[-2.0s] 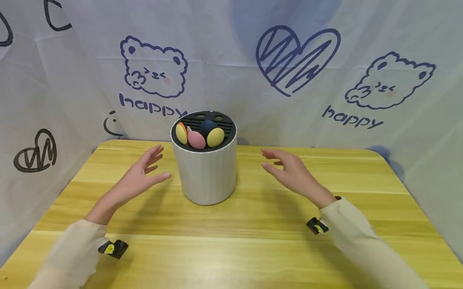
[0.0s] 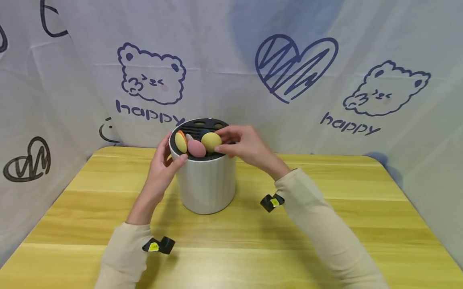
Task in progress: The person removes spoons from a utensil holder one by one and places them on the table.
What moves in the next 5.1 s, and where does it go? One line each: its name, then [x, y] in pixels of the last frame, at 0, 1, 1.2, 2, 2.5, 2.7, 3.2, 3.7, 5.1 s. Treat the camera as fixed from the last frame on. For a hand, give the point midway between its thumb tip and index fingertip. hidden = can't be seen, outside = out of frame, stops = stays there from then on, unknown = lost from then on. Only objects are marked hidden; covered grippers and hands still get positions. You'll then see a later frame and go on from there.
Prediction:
yellow long-handled spoon: [211, 142] [217, 133] [217, 132] [219, 96] [229, 77] [234, 75] [241, 102] [242, 124] [250, 172]
right hand: [214, 143] [219, 133] [219, 129] [222, 93] [234, 74] [238, 76] [241, 103] [242, 123] [248, 169]

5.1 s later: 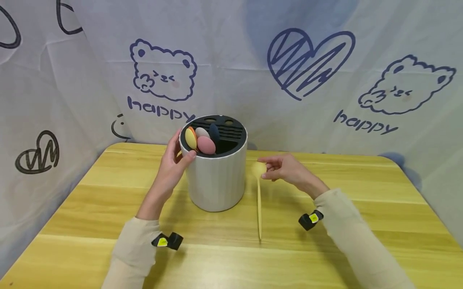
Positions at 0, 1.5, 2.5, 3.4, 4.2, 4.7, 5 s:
yellow long-handled spoon: [259, 170] [255, 185] [254, 189] stops
right hand: [257, 167] [253, 182] [252, 184] [253, 184] [258, 174] [265, 159] [265, 154]

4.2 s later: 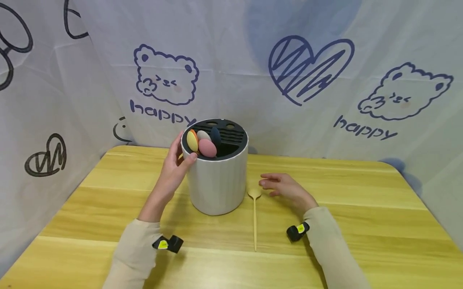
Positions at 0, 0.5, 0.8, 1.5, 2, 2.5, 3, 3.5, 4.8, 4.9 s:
navy blue long-handled spoon: [216, 136] [216, 136] [216, 136] [216, 136] [216, 136] [215, 134] [215, 134] [215, 133] [230, 90] [231, 85]
right hand: [258, 177] [266, 162] [266, 158] [248, 151] [230, 137] [217, 136] [215, 137] [218, 134] [234, 92] [236, 88]

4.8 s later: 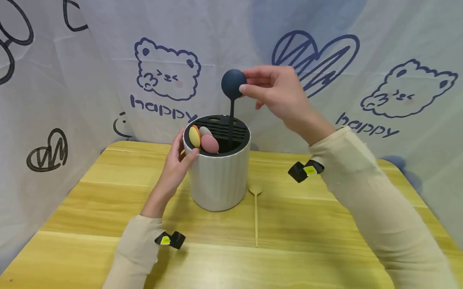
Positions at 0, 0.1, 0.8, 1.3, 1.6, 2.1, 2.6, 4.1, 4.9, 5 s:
navy blue long-handled spoon: [234, 85] [235, 80] [249, 89] [249, 111] [251, 121] [254, 138] [264, 159] [273, 191] stops
right hand: [238, 87] [240, 83] [253, 86] [250, 112] [251, 122] [255, 136] [263, 157] [270, 185] stops

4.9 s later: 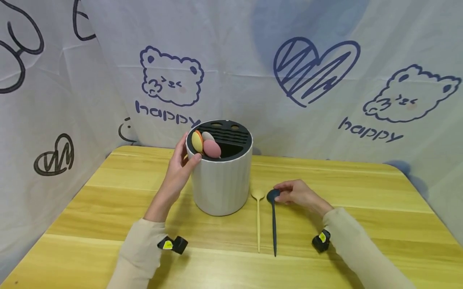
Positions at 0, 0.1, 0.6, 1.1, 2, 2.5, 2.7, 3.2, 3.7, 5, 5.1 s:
right hand: [271, 190] [271, 190] [272, 191] [273, 184] [261, 158] [251, 144] [245, 140] [224, 144] [214, 145] [217, 141] [217, 140]

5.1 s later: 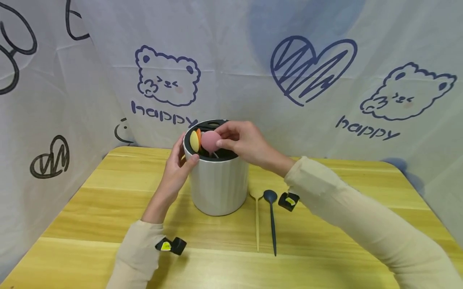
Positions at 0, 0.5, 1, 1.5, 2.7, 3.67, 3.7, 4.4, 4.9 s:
pink long-handled spoon: [211, 141] [214, 128] [221, 106] [232, 89] [249, 119] [260, 148] [261, 149] [278, 176] [284, 187]
right hand: [215, 140] [218, 128] [226, 106] [236, 85] [250, 118] [260, 147] [260, 149] [276, 172] [280, 183]

